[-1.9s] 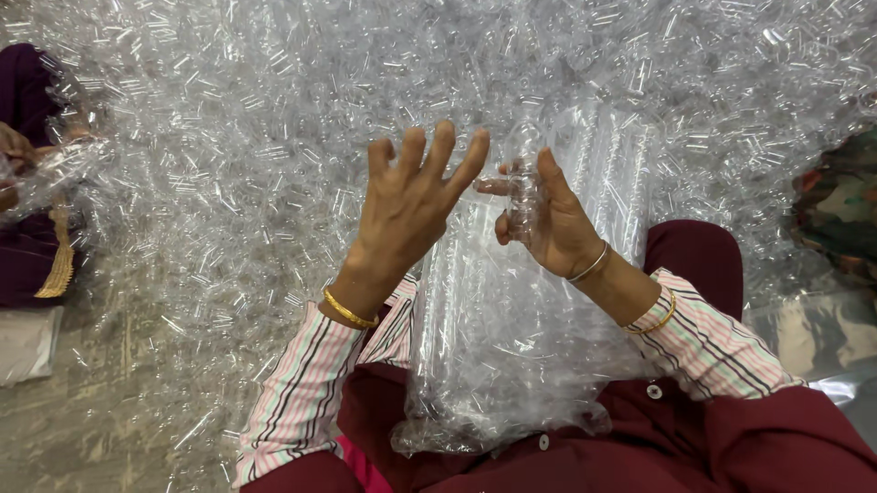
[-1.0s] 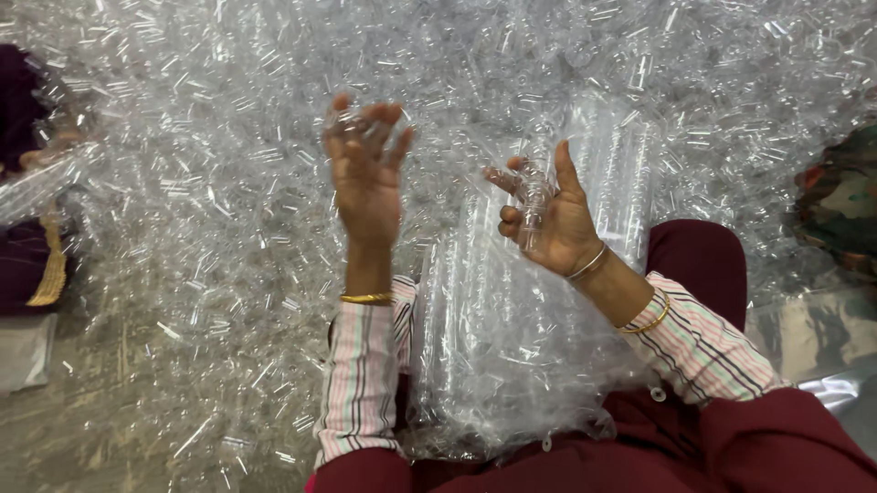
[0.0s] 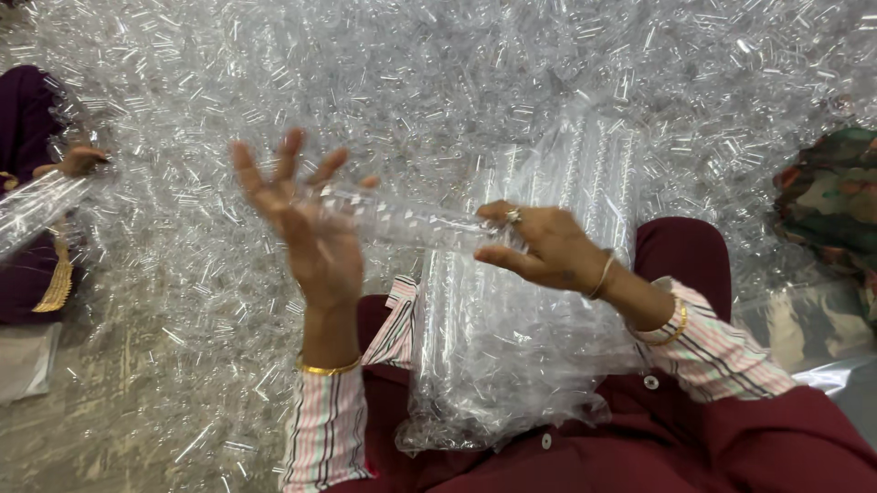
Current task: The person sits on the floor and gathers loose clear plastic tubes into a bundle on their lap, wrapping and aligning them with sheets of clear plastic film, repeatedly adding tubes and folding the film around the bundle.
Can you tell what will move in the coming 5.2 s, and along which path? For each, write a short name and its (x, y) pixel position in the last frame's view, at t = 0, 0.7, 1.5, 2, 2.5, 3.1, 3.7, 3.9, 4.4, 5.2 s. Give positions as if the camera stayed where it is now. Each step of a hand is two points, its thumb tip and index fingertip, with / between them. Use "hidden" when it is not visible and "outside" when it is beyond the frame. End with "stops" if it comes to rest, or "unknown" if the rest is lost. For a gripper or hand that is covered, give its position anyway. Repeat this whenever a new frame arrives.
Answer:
row of clear plastic tubes: (404, 222) (456, 263) (465, 251) hidden hidden hidden hidden hidden hidden hidden
row of clear plastic tubes: hidden hidden hidden hidden hidden (453, 171) (453, 206) (453, 198) (440, 207) (459, 172)
left hand: (300, 205)/(273, 145) (415, 327)/(405, 288) (500, 235)/(465, 213) (252, 301)/(220, 318) (308, 228)/(271, 228) (381, 198)/(373, 172) (409, 197)/(421, 170) (405, 202)/(375, 147) (438, 223)/(378, 162) (374, 218)/(364, 192)
right hand: (486, 252)/(491, 232) (550, 234)/(515, 238) (497, 304)/(447, 296) (539, 91)/(541, 62) (485, 96)/(505, 72) (432, 196)/(427, 152) (448, 243)/(495, 224) (447, 223)/(441, 196) (449, 224)/(436, 206) (463, 172)/(447, 163)

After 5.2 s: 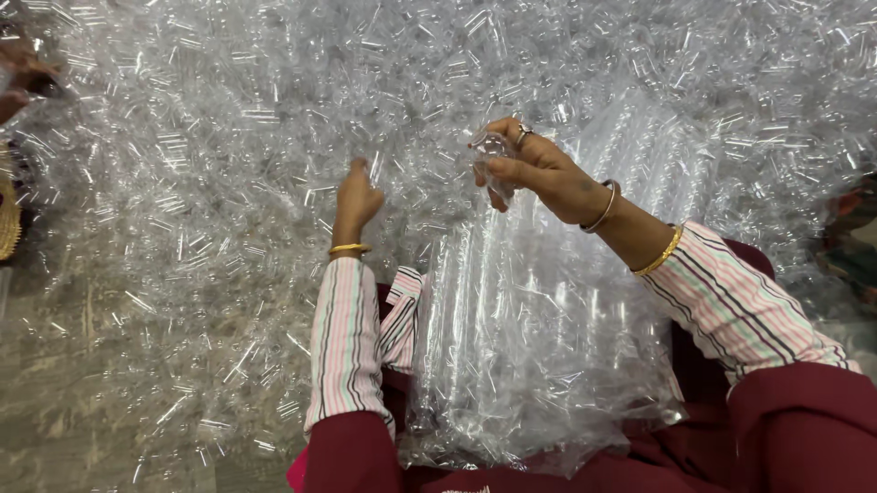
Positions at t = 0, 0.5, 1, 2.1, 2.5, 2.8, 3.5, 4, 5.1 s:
row of clear plastic tubes: (491, 162) (467, 175) (507, 134) (501, 129) (510, 130) (512, 133) (565, 125) (473, 193) (539, 133)
left hand: (375, 187)/(366, 155) (406, 184)/(446, 142) (413, 194)/(390, 168) (430, 140)/(408, 143) (467, 160)/(443, 146) (473, 167)/(450, 160) (406, 155)/(410, 145) (495, 249)/(483, 111) (497, 165)/(483, 105)
right hand: (498, 164)/(477, 147) (459, 203)/(453, 154) (525, 101)/(479, 123) (530, 112)/(472, 132) (541, 107)/(485, 127) (538, 109)/(489, 134) (602, 89)/(536, 110) (487, 203)/(470, 217) (556, 109)/(517, 128)

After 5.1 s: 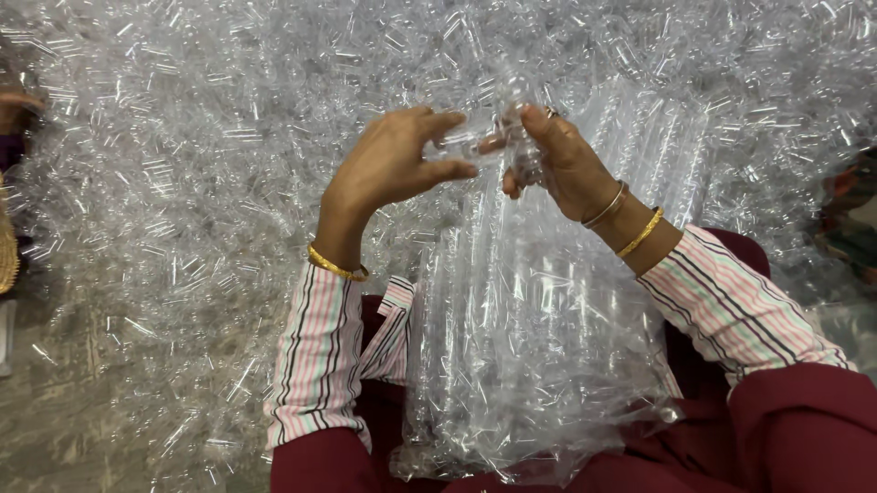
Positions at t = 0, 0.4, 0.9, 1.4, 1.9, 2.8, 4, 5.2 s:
film-wrapped bundle of clear tubes: (551, 299) (551, 299) (551, 299) (551, 299) (551, 299) (551, 299) (543, 317) (540, 301)
row of clear plastic tubes: (518, 134) (576, 115) (569, 130) (561, 161) (526, 202) (443, 228) (451, 288) hidden
left hand: (478, 169)/(461, 108) (473, 85)/(454, 48) (418, 69)/(391, 27) (446, 109)/(361, 36) (339, 115)/(378, 60) (450, 300)/(437, 253) (423, 367)/(391, 336) (478, 234)/(452, 208)
right hand: (532, 109)/(497, 130) (618, 71)/(559, 94) (611, 82)/(547, 102) (601, 113)/(535, 131) (530, 192)/(494, 187) (484, 319)/(480, 317) (508, 212)/(507, 207) (438, 322)/(414, 298)

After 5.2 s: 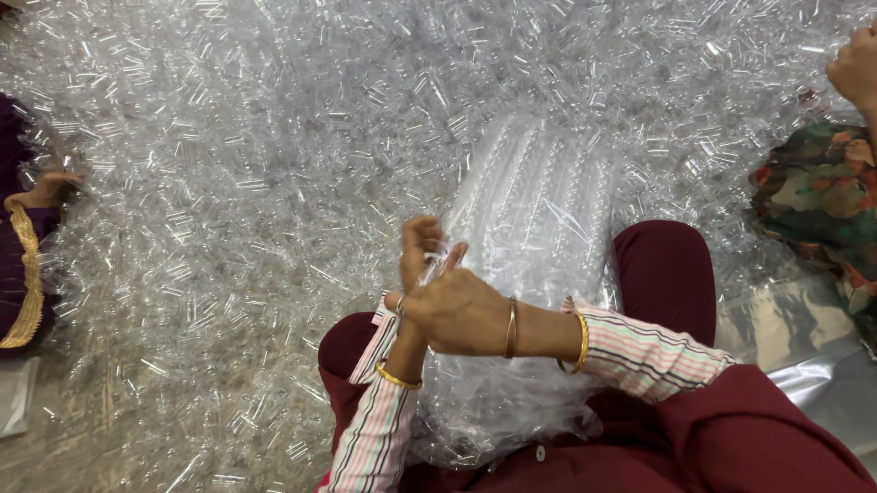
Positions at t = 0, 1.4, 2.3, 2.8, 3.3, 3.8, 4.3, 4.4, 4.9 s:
row of clear plastic tubes: hidden hidden (460, 132) (422, 191) (445, 171) (428, 253) (429, 227) (441, 196) (472, 175)
left hand: (457, 246)/(432, 226) (248, 301)/(224, 314) (368, 195)/(362, 185) (400, 208)/(391, 176) (357, 224)/(296, 181) (380, 215)/(380, 187) (497, 284)/(483, 251) (459, 281)/(420, 232) (408, 210)/(392, 196)
right hand: (425, 321)/(402, 301) (462, 158)/(458, 107) (469, 143)/(447, 123) (421, 209)/(406, 159) (451, 184)/(440, 158) (438, 292)/(413, 244) (443, 250)/(425, 214) (459, 209)/(439, 182) (473, 176)/(461, 177)

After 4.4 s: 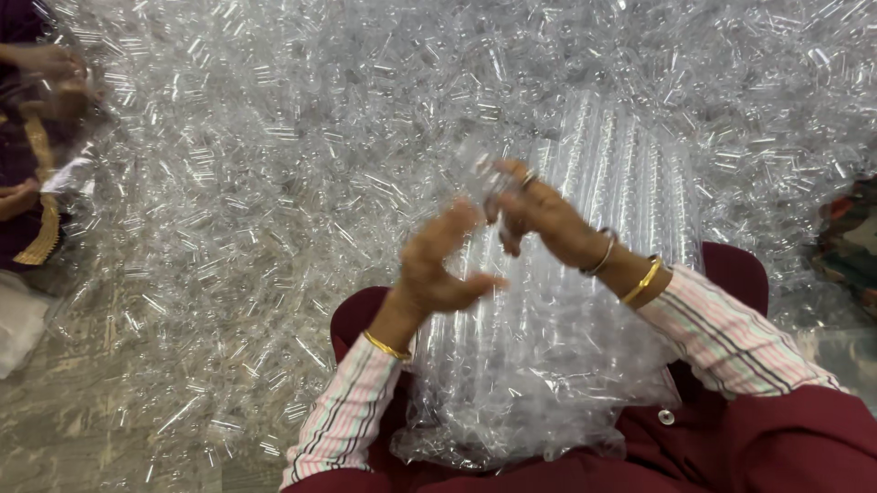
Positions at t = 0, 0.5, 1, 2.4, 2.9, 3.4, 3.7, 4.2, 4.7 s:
row of clear plastic tubes: (486, 181) (523, 163) (497, 165) (572, 125) (584, 125) (585, 124) (588, 123) (567, 139) (521, 171)
left hand: (494, 278)/(465, 221) (438, 185)/(424, 167) (393, 139)/(397, 125) (473, 165)/(465, 145) (440, 166)/(439, 152) (471, 182)/(464, 172) (416, 148)/(425, 140) (347, 123)/(402, 120) (466, 156)/(463, 139)
right hand: (506, 199)/(485, 165) (526, 165)/(509, 163) (503, 161)/(489, 174) (608, 95)/(548, 107) (618, 94)/(559, 102) (619, 98)/(562, 108) (618, 101)/(561, 111) (595, 111)/(540, 126) (539, 164)/(506, 190)

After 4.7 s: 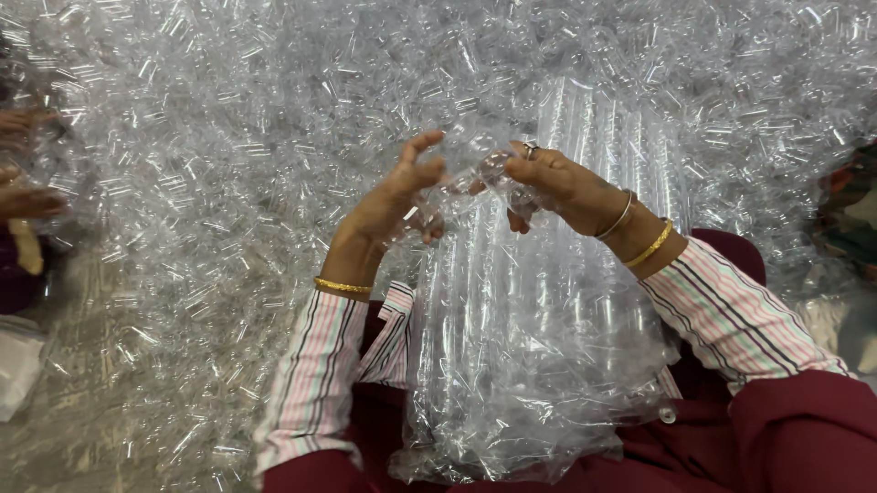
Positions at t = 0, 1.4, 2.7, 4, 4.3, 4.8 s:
row of clear plastic tubes: (500, 171) (534, 158) (407, 210) (340, 262) (325, 267) (323, 280)
clear plastic film sheet: (839, 331) (839, 331) (839, 331) (814, 415) (810, 412) (825, 411)
left hand: (438, 163)/(438, 139) (351, 128)/(321, 96) (306, 230)/(260, 146) (428, 334)/(406, 296) (413, 338)/(390, 306) (408, 342)/(383, 308)
right hand: (516, 164)/(487, 190) (567, 115)/(511, 133) (497, 265)/(489, 241) (782, 339)/(796, 336) (795, 331)/(831, 332) (832, 329)/(854, 342)

